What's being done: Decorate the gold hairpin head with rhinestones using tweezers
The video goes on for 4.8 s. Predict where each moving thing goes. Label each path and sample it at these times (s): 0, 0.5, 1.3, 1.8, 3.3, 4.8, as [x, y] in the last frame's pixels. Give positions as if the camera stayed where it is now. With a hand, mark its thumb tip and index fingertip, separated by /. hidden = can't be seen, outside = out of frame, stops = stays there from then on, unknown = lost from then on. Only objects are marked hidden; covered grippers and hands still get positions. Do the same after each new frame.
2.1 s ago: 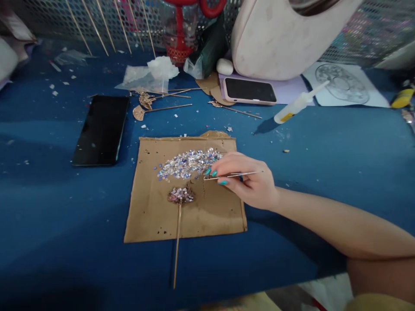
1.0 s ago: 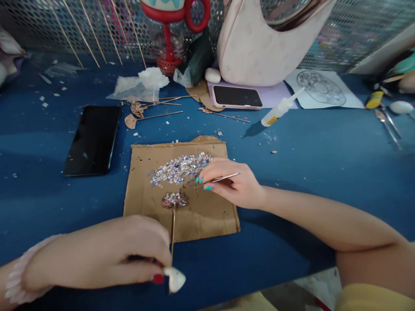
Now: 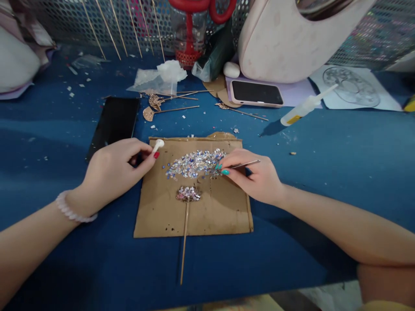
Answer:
metal tweezers: [235, 167] [237, 163] [235, 163] [237, 162] [246, 152] [243, 159]
gold hairpin with rhinestone head: [187, 210] [187, 210] [187, 210] [187, 210] [195, 200] [199, 199]
brown cardboard sheet: [195, 185] [195, 185] [195, 185] [198, 177] stops
left hand: [153, 154]/[149, 157] [156, 157]/[148, 162] [165, 252]/[149, 230] [175, 221]/[169, 220] [177, 226]/[192, 218] [176, 224]/[196, 218]
right hand: [224, 167]/[222, 171] [226, 164]/[223, 167] [226, 164]/[222, 166] [228, 161]/[224, 167] [235, 152]/[231, 155] [232, 160]/[227, 163]

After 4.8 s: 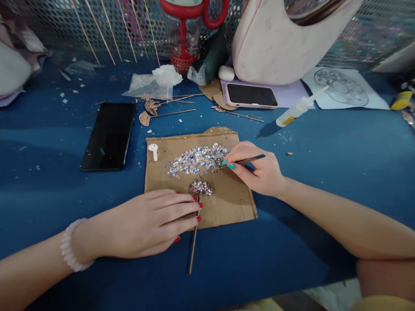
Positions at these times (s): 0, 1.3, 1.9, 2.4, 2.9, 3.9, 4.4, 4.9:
metal tweezers: [241, 162] [243, 164] [243, 160] [243, 162] [241, 164] [236, 173] [236, 179] [238, 175]
right hand: [231, 163]/[226, 166] [230, 165]/[227, 168] [233, 161]/[228, 164] [231, 163]/[227, 166] [230, 164]/[225, 168] [230, 174]/[227, 180] [229, 183]/[224, 186] [226, 179]/[224, 183]

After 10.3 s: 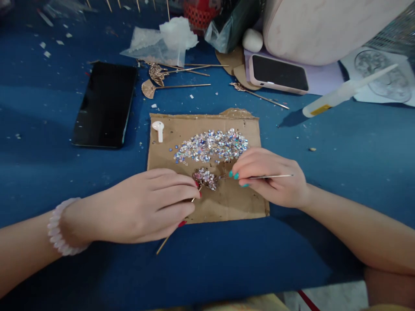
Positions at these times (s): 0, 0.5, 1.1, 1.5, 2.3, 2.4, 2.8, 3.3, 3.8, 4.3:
metal tweezers: [257, 177] [255, 176] [254, 177] [253, 176] [254, 177] [256, 177] [264, 198] [250, 200] stops
gold hairpin with rhinestone head: [197, 193] [195, 186] stops
left hand: [182, 215]/[191, 211] [179, 203]/[192, 201] [176, 197]/[190, 200] [176, 196]/[190, 201] [176, 197]/[192, 199] stops
right hand: [238, 179]/[236, 184] [237, 179]/[237, 184] [235, 181]/[236, 185] [235, 180]/[235, 184] [236, 181]/[236, 186] [237, 181]/[237, 186] [235, 199]/[232, 199] [226, 205]/[227, 202] stops

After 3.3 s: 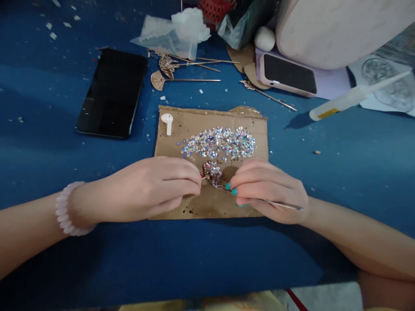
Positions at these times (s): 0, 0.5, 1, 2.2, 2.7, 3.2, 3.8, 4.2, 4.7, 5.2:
metal tweezers: [259, 198] [257, 198] [257, 198] [266, 163] [265, 158] [266, 156] [266, 157] [266, 157] [268, 158] [265, 188]
right hand: [234, 202]/[235, 199] [233, 201]/[234, 198] [235, 200]/[234, 201] [247, 163]/[243, 169] [247, 158]/[242, 164] [247, 157]/[243, 163] [247, 158]/[243, 164] [247, 158]/[243, 164] [247, 159]/[244, 166] [241, 190]/[237, 194]

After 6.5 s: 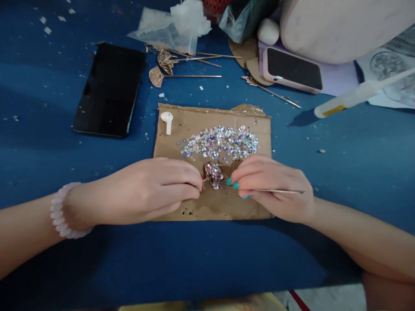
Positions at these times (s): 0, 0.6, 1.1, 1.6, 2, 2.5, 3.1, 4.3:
metal tweezers: [262, 189] [279, 156] [278, 152] [283, 147] [279, 150] [281, 150] [280, 152] [278, 155]
right hand: [241, 190]/[235, 195] [257, 158]/[252, 163] [255, 152]/[251, 156] [263, 146]/[256, 150] [259, 150]/[252, 156] [260, 150]/[253, 154] [259, 152]/[251, 156] [258, 153]/[252, 162]

